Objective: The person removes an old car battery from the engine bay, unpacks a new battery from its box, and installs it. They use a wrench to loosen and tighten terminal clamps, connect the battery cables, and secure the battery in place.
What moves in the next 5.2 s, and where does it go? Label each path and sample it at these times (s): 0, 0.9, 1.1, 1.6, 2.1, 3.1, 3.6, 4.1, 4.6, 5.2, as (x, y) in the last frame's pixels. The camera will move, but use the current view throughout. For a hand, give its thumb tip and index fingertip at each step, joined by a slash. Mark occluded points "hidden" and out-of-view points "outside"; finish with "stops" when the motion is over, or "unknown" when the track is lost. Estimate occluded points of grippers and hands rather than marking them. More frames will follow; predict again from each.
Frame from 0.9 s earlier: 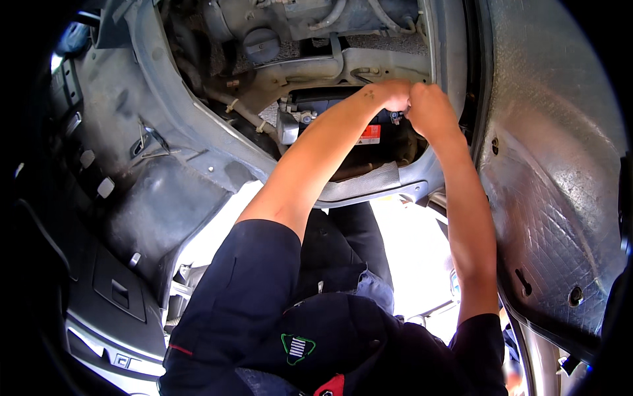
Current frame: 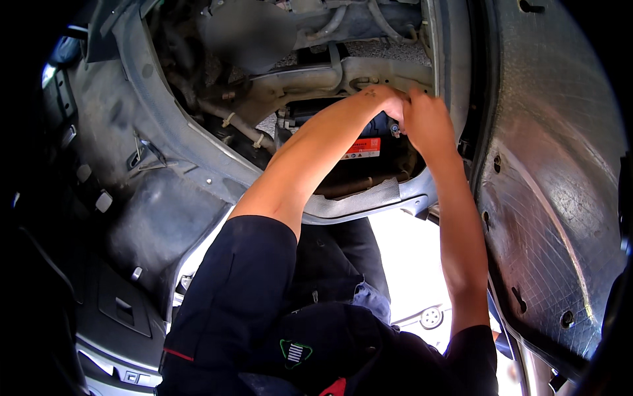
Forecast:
small dark-handled wrench: hidden (412, 147) (396, 115) (409, 130) (395, 113) (413, 140) (411, 139) (411, 139) (410, 125) (412, 122)
left hand: (402, 132)/(404, 120) (397, 138)/(406, 137) (397, 135)/(407, 131) (394, 139)/(400, 138) (393, 129)/(400, 127) (404, 136)/(417, 135) (403, 138)/(411, 135) (403, 137)/(411, 138) (406, 135)/(412, 131) (408, 131)/(416, 126)
right hand: (408, 104)/(413, 103) (391, 149)/(419, 136) (381, 118)/(409, 99) (386, 132)/(417, 117) (379, 127)/(398, 106) (402, 170)/(418, 145) (400, 165)/(409, 140) (406, 161)/(413, 139) (397, 147)/(407, 121) (400, 128)/(413, 101)

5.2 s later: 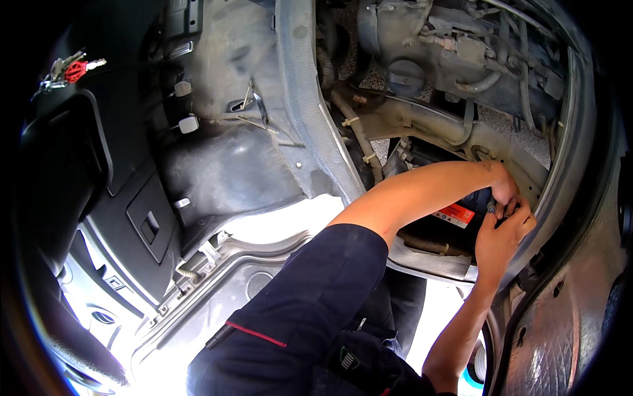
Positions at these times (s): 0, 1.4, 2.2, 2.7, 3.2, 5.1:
metal pliers: (255, 124) (256, 120) (199, 164) (357, 195) (488, 227) (467, 190)
left hand: (497, 220)/(505, 219) (259, 96)/(257, 97) (234, 175)/(235, 170) unknown
right hand: (498, 215)/(520, 197) (454, 256)/(471, 232) (433, 256)/(440, 235) unknown

